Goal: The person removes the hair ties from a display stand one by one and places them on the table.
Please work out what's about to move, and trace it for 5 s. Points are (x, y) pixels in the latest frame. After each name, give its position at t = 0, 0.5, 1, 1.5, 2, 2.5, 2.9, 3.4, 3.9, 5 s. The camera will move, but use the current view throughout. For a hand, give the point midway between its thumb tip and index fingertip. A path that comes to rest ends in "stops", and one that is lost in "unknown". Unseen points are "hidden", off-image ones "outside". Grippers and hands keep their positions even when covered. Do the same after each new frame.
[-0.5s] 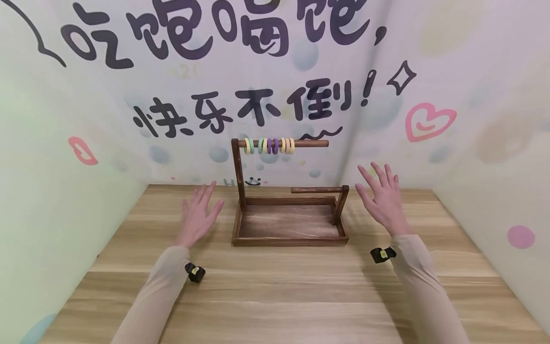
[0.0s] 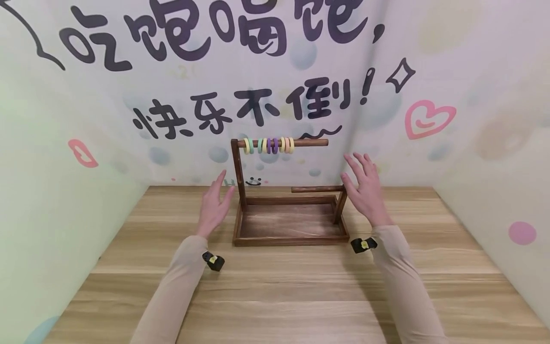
pale yellow hair tie: (291, 145) (291, 145) (291, 145) (291, 145) (291, 145) (291, 145) (293, 144) (294, 144) (296, 144) (316, 143)
left hand: (228, 177) (232, 159) (237, 142) stops
right hand: (342, 166) (325, 160) (307, 152) (297, 148) (294, 144) (293, 143) (291, 143) (292, 143) (294, 142) (315, 141)

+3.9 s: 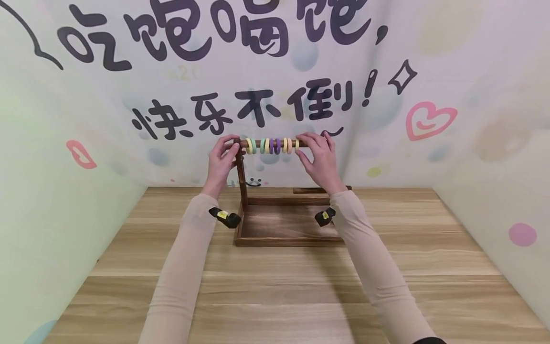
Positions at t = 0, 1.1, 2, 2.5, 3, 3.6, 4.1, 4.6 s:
pale yellow hair tie: (297, 145) (317, 145) (335, 146) (338, 152) (331, 162) (315, 175) (297, 186) (287, 199)
right hand: (296, 144) (316, 143) (335, 143) (339, 151) (332, 160) (316, 174) (299, 185) (289, 197)

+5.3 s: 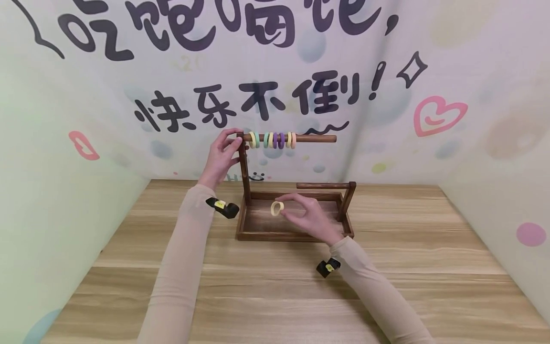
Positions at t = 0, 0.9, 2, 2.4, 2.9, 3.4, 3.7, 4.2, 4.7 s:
pale yellow hair tie: (278, 208) (261, 229) (250, 254) (253, 254) (250, 258) stops
right hand: (279, 207) (261, 227) (250, 250) (253, 247) (256, 247) (258, 241) (261, 235) (271, 221) (282, 201)

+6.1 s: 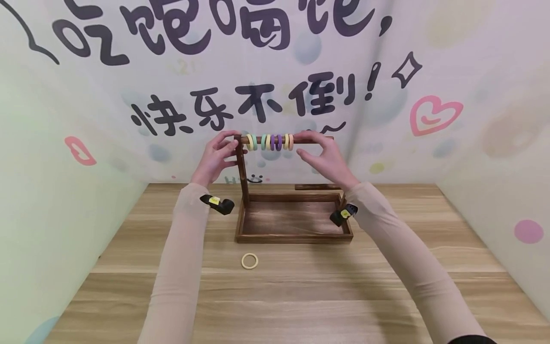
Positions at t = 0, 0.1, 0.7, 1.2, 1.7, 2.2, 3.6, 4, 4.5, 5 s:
peach pink hair tie: (291, 141) (291, 141) (291, 141) (292, 141) (294, 140) (300, 140) (328, 139) (338, 141) (344, 142) (346, 146)
right hand: (295, 143) (294, 142) (291, 139) (289, 140) (290, 139) (297, 138) (326, 137) (336, 138) (342, 140) (345, 143)

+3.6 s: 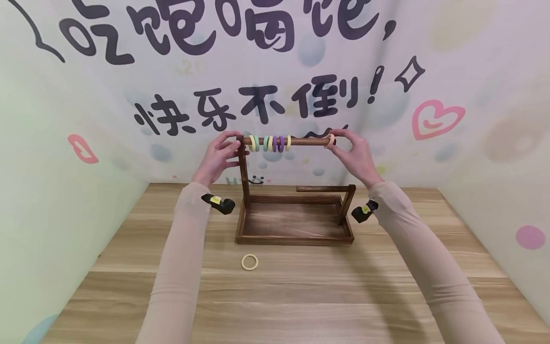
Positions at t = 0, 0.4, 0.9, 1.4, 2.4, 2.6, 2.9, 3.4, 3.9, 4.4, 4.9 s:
peach pink hair tie: (331, 141) (340, 143) (346, 145) (349, 148) (330, 170) (325, 175) (317, 184) (305, 198) (285, 220) (271, 241) (264, 258)
right hand: (328, 139) (338, 140) (345, 143) (347, 146) (331, 168) (326, 174) (318, 182) (307, 196) (287, 219) (271, 240) (263, 257)

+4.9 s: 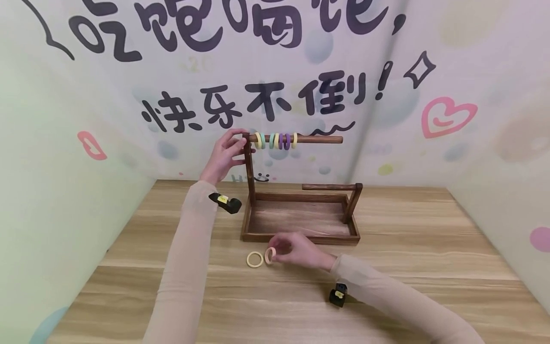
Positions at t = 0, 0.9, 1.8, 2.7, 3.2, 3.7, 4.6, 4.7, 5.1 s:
right hand: (269, 255) (276, 255) (284, 220) (293, 168) (296, 150) (294, 139) stops

